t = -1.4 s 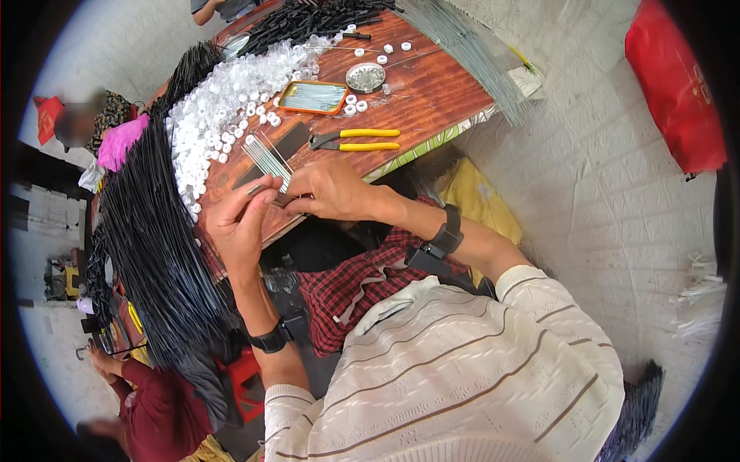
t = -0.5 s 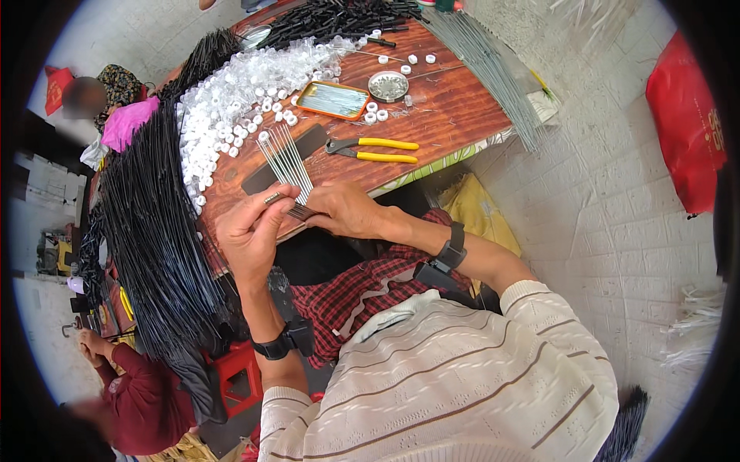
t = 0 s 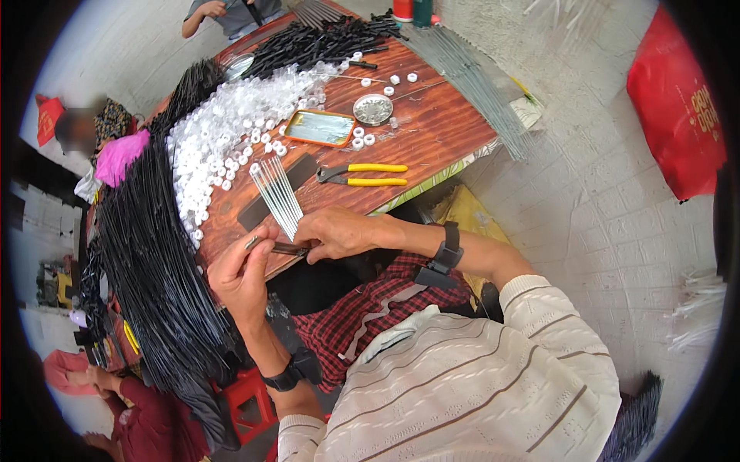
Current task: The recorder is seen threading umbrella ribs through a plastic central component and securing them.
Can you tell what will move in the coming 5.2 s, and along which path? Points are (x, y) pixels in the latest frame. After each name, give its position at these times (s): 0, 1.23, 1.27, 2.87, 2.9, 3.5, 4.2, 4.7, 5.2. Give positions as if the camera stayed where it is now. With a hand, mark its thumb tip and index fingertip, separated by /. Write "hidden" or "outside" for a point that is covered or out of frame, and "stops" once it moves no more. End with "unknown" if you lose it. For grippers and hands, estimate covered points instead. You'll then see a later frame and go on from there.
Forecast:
bundle of metal umbrella ribs: (286, 211) (283, 226) (283, 226) (295, 232) (294, 232) (270, 215) (275, 216) stops
thin metal tie wire: hidden (282, 151) (277, 174) hidden hidden hidden hidden (295, 209) (296, 212)
left hand: (265, 243)/(262, 229) (270, 223)/(267, 206) (268, 223)/(265, 205) (284, 228)/(283, 213) (282, 227)/(282, 213) (309, 234)/(313, 225) (318, 235)/(321, 230) (314, 232)/(323, 221) (316, 232)/(322, 221)
right hand: (312, 255)/(306, 243) (299, 147)/(294, 145) (292, 166)/(285, 164) (282, 218)/(276, 209) (281, 219)/(275, 209) (280, 233)/(273, 225) (287, 233)/(287, 227) (308, 210)/(297, 197) (304, 234)/(281, 211)

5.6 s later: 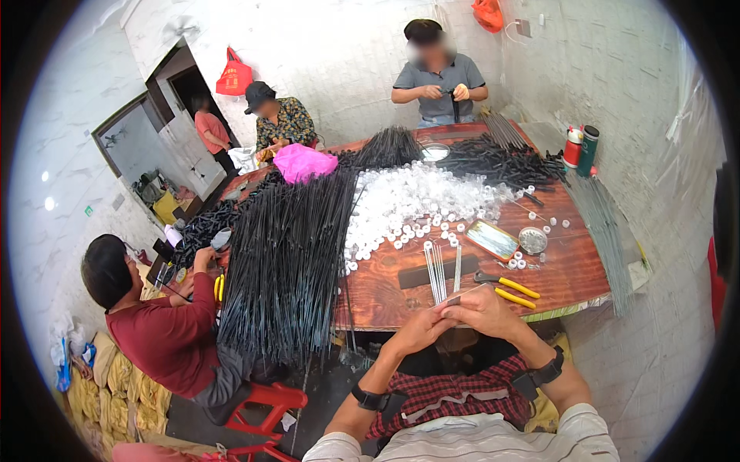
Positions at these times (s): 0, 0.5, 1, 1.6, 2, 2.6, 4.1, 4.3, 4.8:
thin metal tie wire: (453, 300) (464, 301) (460, 295) (453, 295) (459, 291) (445, 303) (434, 310) (428, 311) (425, 314)
left hand: (453, 321)/(457, 307) (374, 348)/(377, 344) (385, 343)/(394, 345) (386, 349)/(392, 351) (396, 330)/(402, 332) (375, 360)/(382, 355) (452, 325)/(455, 295) (445, 325)/(450, 295) (441, 317)/(447, 289)
right hand: (448, 313)/(443, 311) (449, 313)/(444, 308) (447, 312)/(444, 309) (442, 313)/(440, 308) (443, 310)/(438, 307) (439, 318)/(443, 316) (437, 326)/(432, 319) (433, 326)/(426, 319) (427, 329)/(422, 320)

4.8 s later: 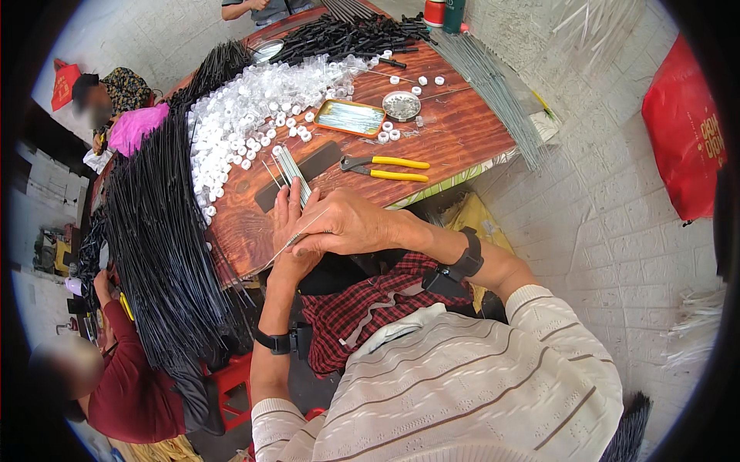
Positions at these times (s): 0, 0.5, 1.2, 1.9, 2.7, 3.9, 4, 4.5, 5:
bundle of metal umbrella ribs: (299, 187) (302, 188) (303, 204) (303, 211) (304, 185) (313, 200) stops
thin metal tie wire: (295, 234) (302, 235) (323, 222) (326, 224) (309, 235) (313, 252) (313, 252) (316, 254) (319, 255)
thin metal tie wire: hidden hidden hidden hidden hidden hidden (316, 121) (292, 146) (289, 146)
left hand: (325, 223)/(318, 190) (328, 224)/(321, 185) (349, 229)/(323, 180) (337, 230)/(300, 181) (332, 218)/(321, 182) (342, 236)/(318, 183) (342, 236)/(317, 183) unknown
right hand: (305, 252)/(296, 243) (308, 251)/(299, 242) (322, 229)/(312, 226) (316, 242)/(306, 236) (318, 249)/(309, 241) (340, 109)/(341, 109) (325, 114)/(323, 113) (300, 142)/(296, 143) (297, 142)/(294, 145)

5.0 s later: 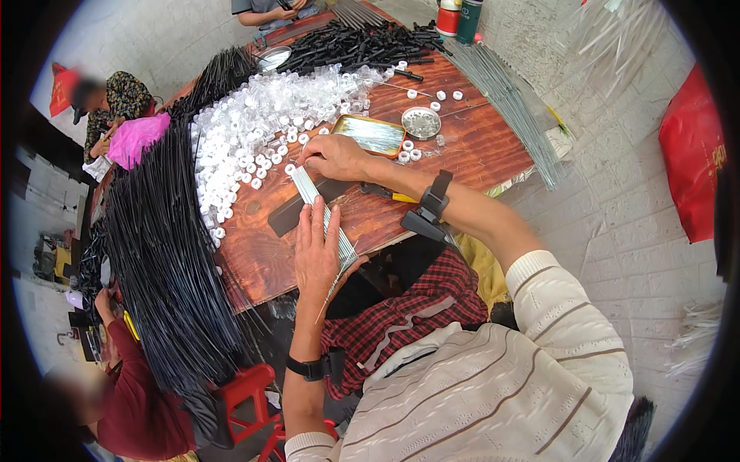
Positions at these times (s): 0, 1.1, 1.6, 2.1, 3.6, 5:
thin metal tie wire: (336, 281) (344, 285) (346, 285) (345, 284) (375, 250) (383, 240)
right hand: (309, 161)/(305, 163) (307, 162)/(299, 167) (304, 164)/(294, 166) (302, 161)/(286, 165) (357, 267)/(347, 263) (362, 260)/(353, 257)

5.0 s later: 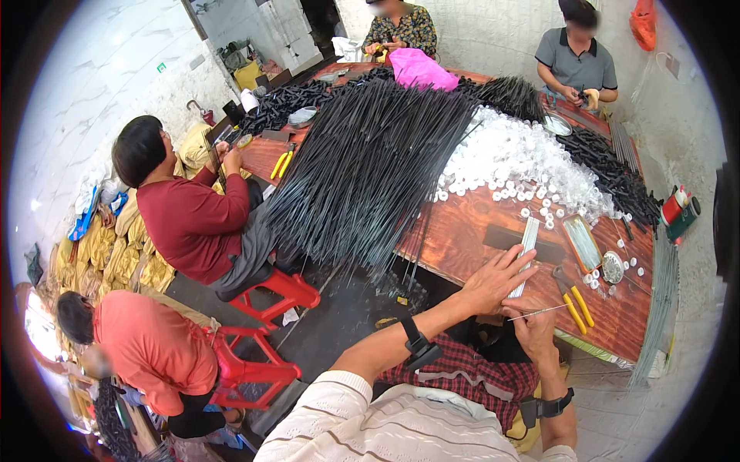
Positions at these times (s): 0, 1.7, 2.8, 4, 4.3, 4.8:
thin metal tie wire: (535, 313) (536, 301) (506, 299) (523, 308) (525, 304) (524, 300)
left hand: (507, 304)/(536, 265) (509, 306)/(537, 267) (494, 322)/(535, 278) unknown

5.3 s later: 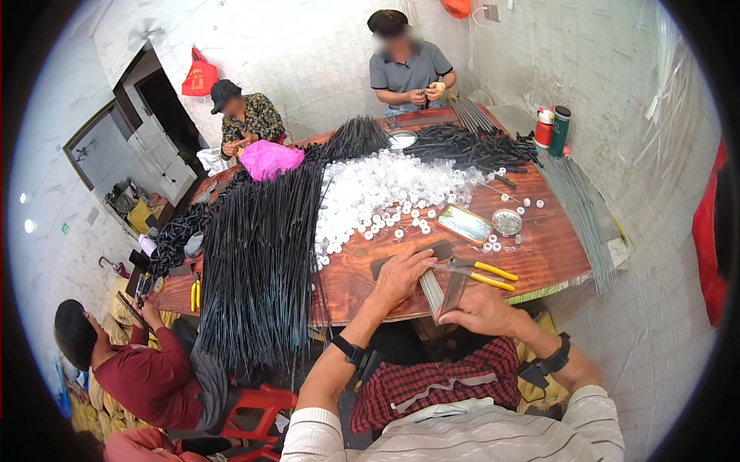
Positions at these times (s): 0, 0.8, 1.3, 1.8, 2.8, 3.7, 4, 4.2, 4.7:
bundle of metal umbrella ribs: (439, 298) (459, 317) (448, 315) (444, 309) (459, 296) (443, 309) (434, 306) (437, 305) (450, 304)
left hand: (420, 272)/(432, 257) (459, 376)/(463, 381) (451, 382)/(463, 376) (457, 383)/(463, 375) (470, 368)/(469, 369) (461, 377)/(457, 373) (459, 375)/(462, 373) (463, 373)/(464, 371) (436, 361)/(439, 353)
right hand: (445, 320)/(442, 315) (455, 304)/(452, 306) (441, 303)/(444, 306) (440, 299)/(443, 302) (450, 288)/(446, 292) (441, 316)/(432, 328) (437, 312)/(427, 327) (442, 310)/(431, 327) (449, 310)/(438, 325)

